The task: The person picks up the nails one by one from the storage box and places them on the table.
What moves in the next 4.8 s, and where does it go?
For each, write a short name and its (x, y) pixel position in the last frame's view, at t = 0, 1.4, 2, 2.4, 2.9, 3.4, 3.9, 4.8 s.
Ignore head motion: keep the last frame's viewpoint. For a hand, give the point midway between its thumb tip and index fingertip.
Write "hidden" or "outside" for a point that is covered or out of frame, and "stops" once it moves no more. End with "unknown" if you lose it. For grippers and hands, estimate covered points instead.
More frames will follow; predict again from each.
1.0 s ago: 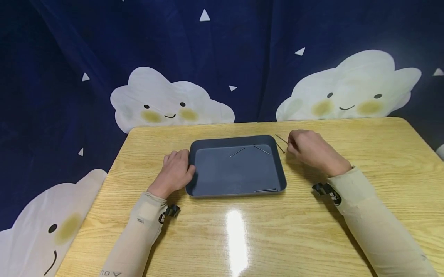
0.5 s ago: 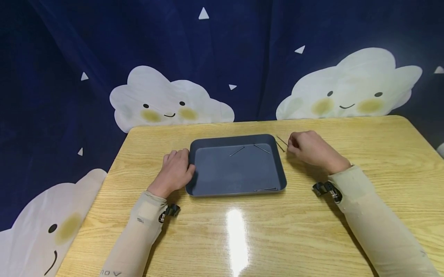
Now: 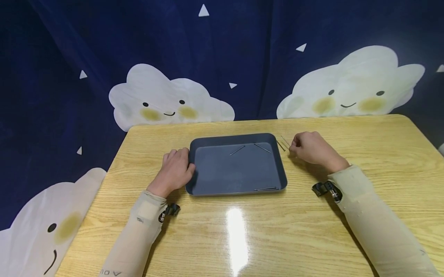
right hand: (294, 149) (292, 152) (293, 151) (293, 148) (292, 147) (285, 148) (276, 153) (266, 172)

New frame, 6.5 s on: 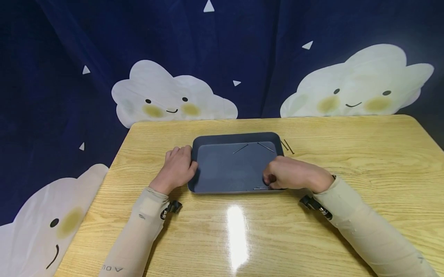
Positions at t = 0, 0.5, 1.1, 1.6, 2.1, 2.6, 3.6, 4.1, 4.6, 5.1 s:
thin metal nail: (265, 188) (262, 184) (264, 185) (264, 185) (264, 183) (262, 178) (262, 180) (262, 177) (262, 177) (262, 171)
right hand: (273, 187) (272, 183) (275, 181) (277, 182) (277, 181) (275, 180) (273, 179) (273, 178) (272, 176) (272, 172)

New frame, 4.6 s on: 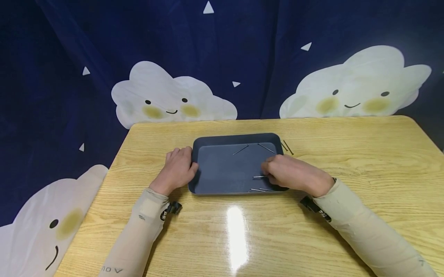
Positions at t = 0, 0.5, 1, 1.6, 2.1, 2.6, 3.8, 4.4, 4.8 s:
thin metal nail: (262, 177) (262, 172) (263, 169) (263, 165) (265, 159) (265, 155) (273, 149) (280, 140) (283, 140)
right hand: (272, 176) (272, 172) (272, 170) (274, 167) (274, 160) (273, 157) (282, 151) (288, 146) (290, 145)

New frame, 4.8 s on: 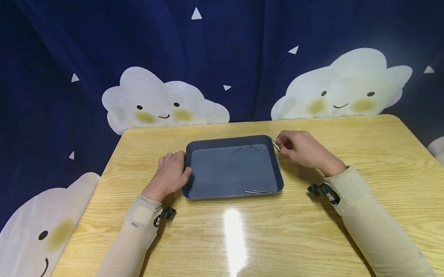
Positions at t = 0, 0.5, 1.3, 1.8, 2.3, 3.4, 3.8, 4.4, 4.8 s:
thin metal nail: (275, 142) (277, 142) (283, 142) (284, 144) (285, 147) stops
right hand: (282, 146) (286, 146) (290, 147) (292, 148) (292, 149) (291, 150) (291, 147) (287, 146) (282, 148)

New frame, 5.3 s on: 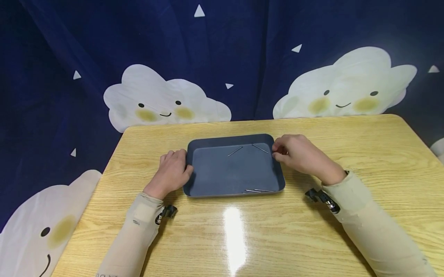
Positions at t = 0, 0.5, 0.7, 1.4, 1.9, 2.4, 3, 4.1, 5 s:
right hand: (276, 153) (270, 162) (269, 165) (265, 175) (264, 181) (266, 185) (266, 187) (267, 185) (269, 184)

